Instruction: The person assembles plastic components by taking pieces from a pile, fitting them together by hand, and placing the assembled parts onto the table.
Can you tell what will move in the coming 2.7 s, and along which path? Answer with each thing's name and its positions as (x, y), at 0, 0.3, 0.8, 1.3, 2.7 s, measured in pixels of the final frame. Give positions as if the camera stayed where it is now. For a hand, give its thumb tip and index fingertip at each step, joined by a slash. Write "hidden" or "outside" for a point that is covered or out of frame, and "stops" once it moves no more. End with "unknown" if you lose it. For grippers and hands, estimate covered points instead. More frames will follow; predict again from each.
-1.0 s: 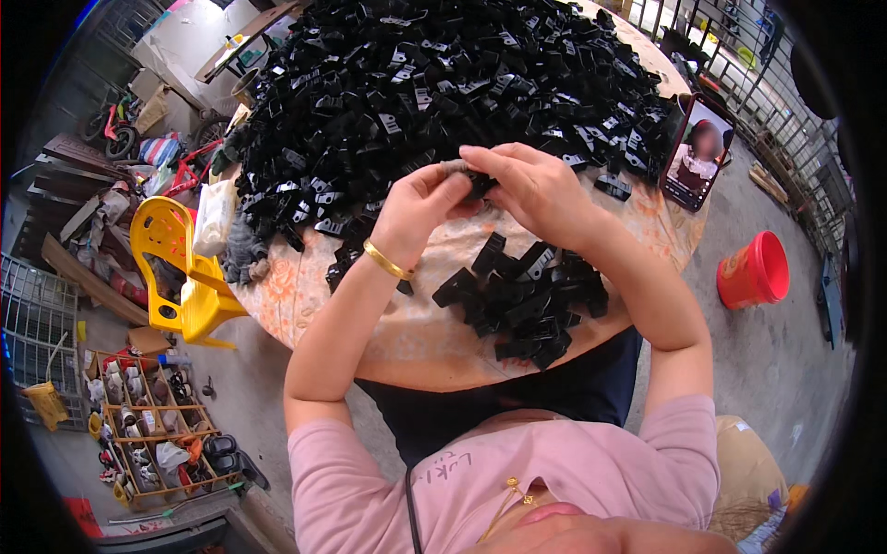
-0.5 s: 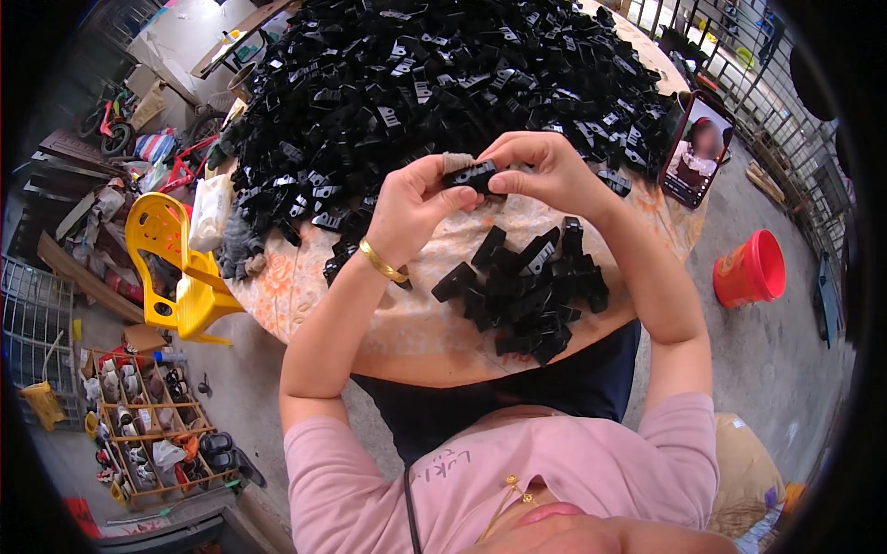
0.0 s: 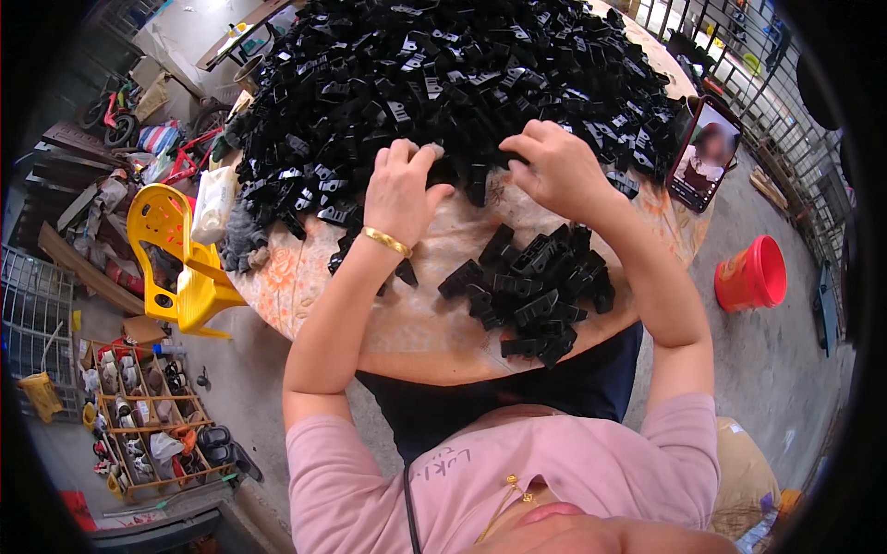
black plastic clip piece: (477, 181) (482, 171) (485, 171) (486, 172) (492, 202)
black plastic insert piece: (442, 172) (440, 165) (469, 186) (476, 187) hidden
left hand: (438, 184)/(437, 153) (439, 164)/(441, 139) (465, 168)/(473, 158) (472, 172)/(476, 162) (426, 154)/(416, 138)
right hand: (515, 170)/(509, 151) (501, 160)/(492, 143) (493, 191)/(481, 171) (498, 194)/(485, 172) (501, 203)/(492, 185)

